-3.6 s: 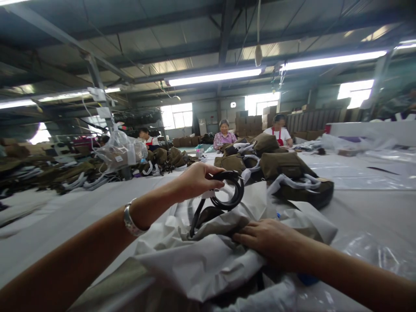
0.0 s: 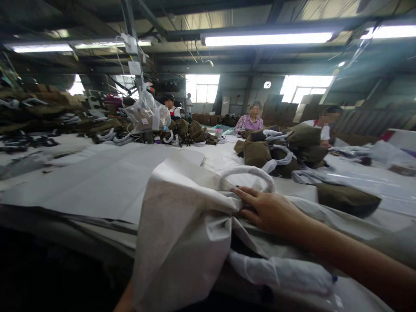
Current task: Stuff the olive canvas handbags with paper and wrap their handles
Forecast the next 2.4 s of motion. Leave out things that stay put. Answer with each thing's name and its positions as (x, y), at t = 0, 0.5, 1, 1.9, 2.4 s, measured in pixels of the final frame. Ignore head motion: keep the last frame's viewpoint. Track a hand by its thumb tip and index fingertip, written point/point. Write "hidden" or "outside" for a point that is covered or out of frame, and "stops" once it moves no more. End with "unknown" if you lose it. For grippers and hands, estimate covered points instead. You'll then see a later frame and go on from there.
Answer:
olive canvas handbag with wrapped handles: (257, 243) (248, 253) (235, 269) (205, 222) (212, 228)
crumpled white stuffing paper: (185, 230) (210, 223) (243, 215) (225, 227) (219, 239)

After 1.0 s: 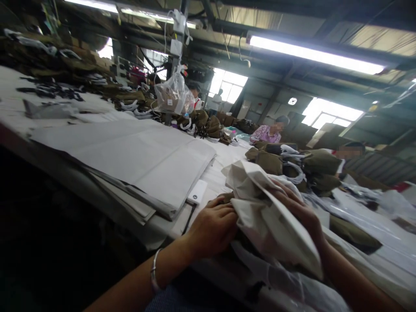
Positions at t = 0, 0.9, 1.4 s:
olive canvas handbag with wrapped handles: (250, 256) (219, 210) (226, 217)
crumpled white stuffing paper: (266, 212) (240, 220) (234, 228)
left hand: (236, 225)/(238, 226) (248, 243)/(251, 252) (204, 200)/(210, 189)
right hand: (268, 213)/(265, 191) (229, 215)/(223, 222) (241, 233)/(229, 218)

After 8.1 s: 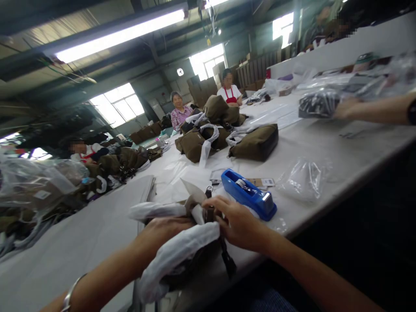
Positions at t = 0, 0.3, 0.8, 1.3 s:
crumpled white stuffing paper: (196, 204) (188, 204) (190, 220) (188, 235)
left hand: (188, 235)/(198, 233) (178, 234)/(197, 226) (174, 238)/(188, 212) (163, 256)/(189, 232)
right hand: (219, 216)/(203, 206) (198, 204)/(188, 197) (210, 223)/(195, 225) (203, 243)/(198, 243)

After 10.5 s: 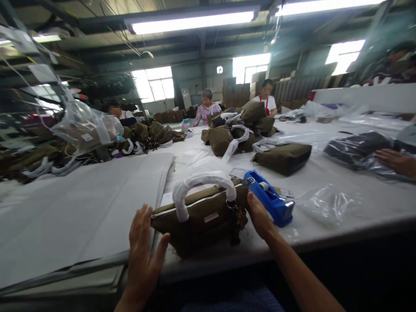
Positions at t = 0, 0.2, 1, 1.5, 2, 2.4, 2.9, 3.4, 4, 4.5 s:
olive canvas handbag with wrapped handles: (202, 221) (198, 213) (192, 213) stops
thin white string: hidden hidden (238, 228) (269, 220) (237, 237) (235, 224) (235, 213) (231, 210) (228, 211) (229, 213)
left hand: (162, 225)/(149, 204) (167, 210)/(159, 193) (203, 241)/(208, 227) (227, 248)/(233, 251) (230, 243)/(235, 241) (219, 223)/(217, 211) (222, 225)/(218, 211) (223, 225)/(219, 211) (216, 220)/(218, 210) (217, 220)/(217, 211)
right hand: (249, 191)/(240, 185) (236, 199)/(226, 194) (244, 231)/(233, 231) (277, 222)/(275, 214) (247, 235)/(239, 235) (236, 226)/(234, 227) (245, 216)/(238, 212) (241, 213)/(233, 210) (238, 213)/(230, 211) (235, 214)/(229, 212)

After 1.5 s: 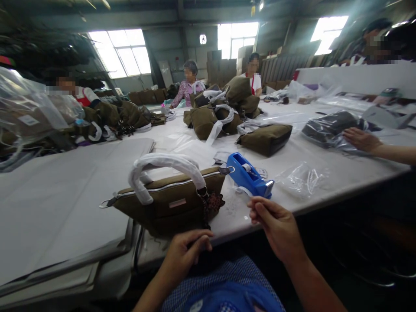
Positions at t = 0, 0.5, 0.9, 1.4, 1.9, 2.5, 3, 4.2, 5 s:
thin white string: (250, 205) (217, 224) (216, 211) (216, 200) (211, 198) (209, 199) (209, 201) hidden hidden
left hand: (208, 235)/(214, 236) (210, 231)/(216, 228) (198, 213)/(197, 200) (203, 213)/(197, 200) (203, 214)/(198, 200) (195, 210)/(197, 200) (196, 210)/(197, 200) (195, 199)/(199, 191) (200, 190)/(203, 190)
right hand: (257, 205)/(255, 198) (227, 222)/(220, 222) (217, 213)/(214, 214) (225, 202)/(219, 199) (222, 199)/(213, 197) (219, 200)/(211, 199) (216, 201)/(210, 200) (208, 196)/(206, 194) (211, 205)/(204, 187)

